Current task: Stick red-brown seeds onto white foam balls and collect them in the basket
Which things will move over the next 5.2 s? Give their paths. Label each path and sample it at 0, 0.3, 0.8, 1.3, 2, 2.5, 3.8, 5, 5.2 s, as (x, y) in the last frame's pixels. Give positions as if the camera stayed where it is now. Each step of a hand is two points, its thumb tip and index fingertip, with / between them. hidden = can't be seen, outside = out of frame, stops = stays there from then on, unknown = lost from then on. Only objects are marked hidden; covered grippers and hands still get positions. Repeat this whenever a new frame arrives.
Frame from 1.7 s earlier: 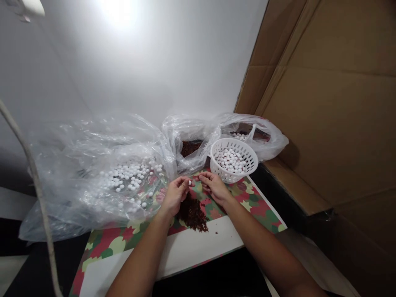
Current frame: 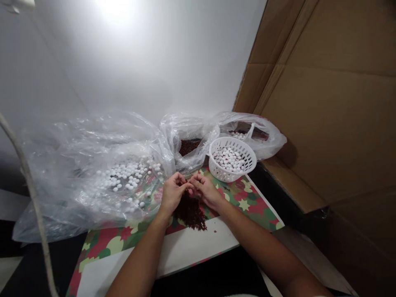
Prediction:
left hand: (192, 183)/(185, 184) (179, 181)/(175, 180) (187, 177)/(186, 183) (192, 181)/(189, 178) (191, 181)/(187, 179) (193, 184)/(187, 185) (183, 176)/(180, 176) (192, 185)/(185, 186) (191, 186)/(186, 187)

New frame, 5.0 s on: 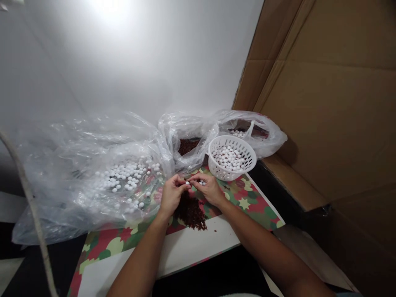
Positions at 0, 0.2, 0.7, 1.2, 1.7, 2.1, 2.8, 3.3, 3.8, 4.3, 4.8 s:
white foam ball: (187, 183) (187, 184) (192, 175) hidden hidden hidden hidden hidden hidden hidden hidden
bunch of seeded white foam balls: (202, 182) (201, 184) (206, 177) (223, 162) hidden hidden hidden hidden hidden hidden hidden
handful of white foam balls: hidden hidden hidden hidden hidden hidden hidden hidden (123, 161) (175, 181) (180, 183)
left hand: (191, 185)/(184, 186) (191, 186)/(185, 187) (190, 186)/(181, 177) (139, 184)/(146, 174) (129, 167)/(129, 164) (140, 165)/(140, 160) (129, 163)/(133, 162) (138, 166)/(140, 160) (131, 159)/(134, 160) (179, 174)/(181, 169) (182, 174)/(183, 179)
right hand: (191, 182)/(189, 181) (191, 183)/(188, 183) (194, 175)/(194, 174) (211, 160)/(211, 160) (188, 184)/(186, 185) (194, 179)/(191, 179) (189, 182)/(188, 183) (190, 181)/(189, 182) (192, 181)/(194, 178) (194, 179)/(194, 175) (189, 182)/(188, 182)

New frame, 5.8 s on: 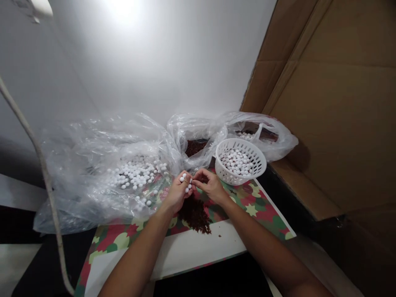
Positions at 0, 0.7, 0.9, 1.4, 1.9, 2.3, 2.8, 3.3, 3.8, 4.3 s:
handful of white foam balls: (187, 184) (182, 185) (184, 187) (183, 185) (185, 185) (185, 185) (185, 186) (185, 186) (186, 185) (177, 183)
left hand: (191, 175)/(190, 181) (184, 173)/(189, 177) (190, 177)/(193, 176) (187, 175)/(187, 177) (191, 179)/(189, 179) (192, 179)/(191, 181) (193, 180)/(191, 183) (192, 179)/(192, 183) (192, 178)/(192, 182) (183, 175)/(184, 174)

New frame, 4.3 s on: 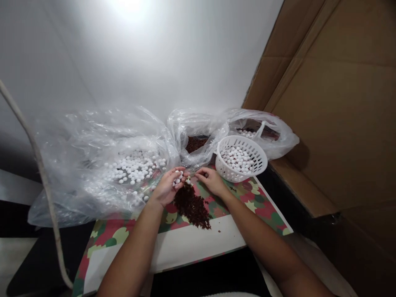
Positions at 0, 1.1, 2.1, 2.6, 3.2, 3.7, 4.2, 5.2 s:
left hand: (183, 171)/(184, 170) (193, 177)/(188, 177) (193, 175)/(187, 177) (184, 170)/(187, 168) (188, 173)/(187, 173) (195, 179)/(188, 179) (196, 179)/(188, 180) (190, 172)/(188, 178)

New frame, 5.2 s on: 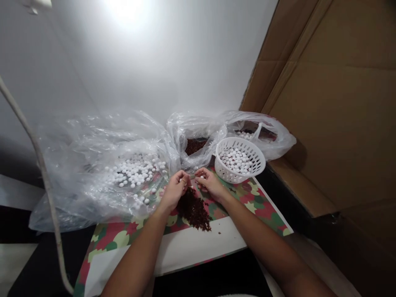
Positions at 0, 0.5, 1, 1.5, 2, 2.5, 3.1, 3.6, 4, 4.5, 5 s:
handful of white foam balls: (182, 181) (179, 181) (183, 182) (181, 181) (179, 181) (179, 178) (184, 186) (187, 190) (183, 184) stops
right hand: (193, 178)/(196, 178) (196, 188)/(194, 189) (194, 176)/(195, 177) (194, 177)/(193, 178) (194, 178)/(190, 178) (192, 180)/(188, 174) (221, 174)/(218, 172) (209, 198)/(210, 199) (199, 178)/(198, 177) (198, 181)/(200, 181) (199, 182)/(199, 182)

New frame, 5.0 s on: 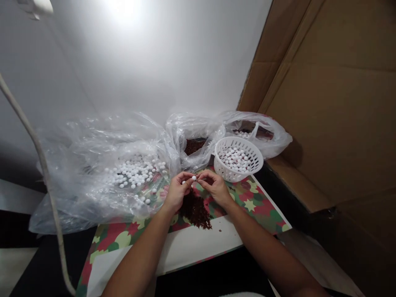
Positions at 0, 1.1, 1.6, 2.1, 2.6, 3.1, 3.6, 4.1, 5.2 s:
handful of white foam balls: (184, 182) hidden hidden hidden hidden (189, 190) (188, 192) hidden hidden
white foam ball: (194, 178) (198, 177) hidden hidden hidden hidden hidden hidden (210, 183)
white foam ball: hidden hidden hidden (199, 185) (198, 184) (217, 187) hidden hidden (213, 187)
left hand: (195, 179)/(194, 178) (193, 175)/(191, 177) (198, 184)/(195, 183) (200, 186)/(197, 186) (200, 185)/(196, 185) (194, 175)/(195, 184) (195, 180)/(196, 183) (198, 182)/(200, 180) (201, 184)/(201, 182)
right hand: (199, 181)/(199, 181) (200, 179)/(198, 176) (208, 204)/(206, 206) (203, 190)/(203, 190) (201, 188)/(202, 188) (212, 187)/(209, 185) (210, 215)/(211, 214) (210, 189)/(209, 189) (201, 185)/(202, 185)

